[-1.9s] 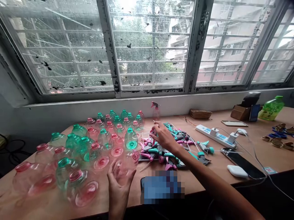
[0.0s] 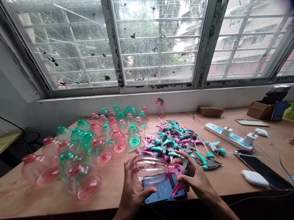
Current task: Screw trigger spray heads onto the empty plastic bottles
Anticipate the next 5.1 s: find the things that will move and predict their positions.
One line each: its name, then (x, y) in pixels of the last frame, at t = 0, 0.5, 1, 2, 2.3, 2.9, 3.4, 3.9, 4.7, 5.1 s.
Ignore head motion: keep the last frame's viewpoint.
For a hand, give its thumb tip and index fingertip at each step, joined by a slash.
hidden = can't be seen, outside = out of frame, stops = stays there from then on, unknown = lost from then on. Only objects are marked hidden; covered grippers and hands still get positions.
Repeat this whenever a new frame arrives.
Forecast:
clear pink plastic bottle: (151, 172) (157, 164) (159, 163) (155, 164) (153, 167) (156, 165) (156, 165) (156, 165) (155, 167) (155, 163)
pink and grey trigger spray head: (180, 174) (187, 172) (187, 171) (182, 173) (180, 174) (182, 173) stops
left hand: (154, 187)/(136, 155) (157, 175)/(144, 151) (152, 173)/(148, 154) (147, 171)/(143, 155) (147, 173)/(141, 165) (150, 176)/(145, 160) (149, 175)/(145, 159) (147, 174)/(145, 160) (149, 178)/(145, 163) (146, 175)/(143, 159)
right hand: (175, 176)/(176, 156) (181, 168)/(179, 168) (179, 172)/(180, 167) (173, 176)/(173, 169) (171, 178)/(171, 170) (173, 173)/(175, 170) (173, 174)/(174, 170) (173, 173)/(174, 170) (173, 175)/(174, 171) (173, 176)/(174, 171)

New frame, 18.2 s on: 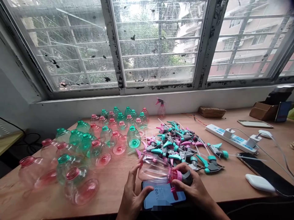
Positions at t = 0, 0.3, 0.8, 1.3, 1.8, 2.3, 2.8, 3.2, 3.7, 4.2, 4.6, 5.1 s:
right hand: (172, 180)/(175, 173) (172, 179)/(175, 174) (173, 179)/(175, 174) (173, 179)/(174, 174) (173, 179)/(174, 173) (172, 180)/(174, 174) (171, 181)/(173, 173) (171, 182)/(174, 174) (172, 181)/(174, 174) (171, 181)/(174, 173) (174, 179)/(175, 178) (179, 177)/(175, 184)

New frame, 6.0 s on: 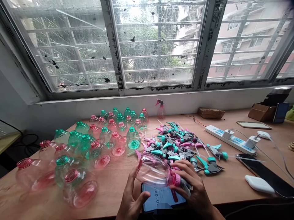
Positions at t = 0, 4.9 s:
clear pink plastic bottle: (153, 170) (169, 110)
pink and grey trigger spray head: (181, 183) (172, 101)
right hand: (171, 184)/(171, 174) (181, 164)/(179, 147)

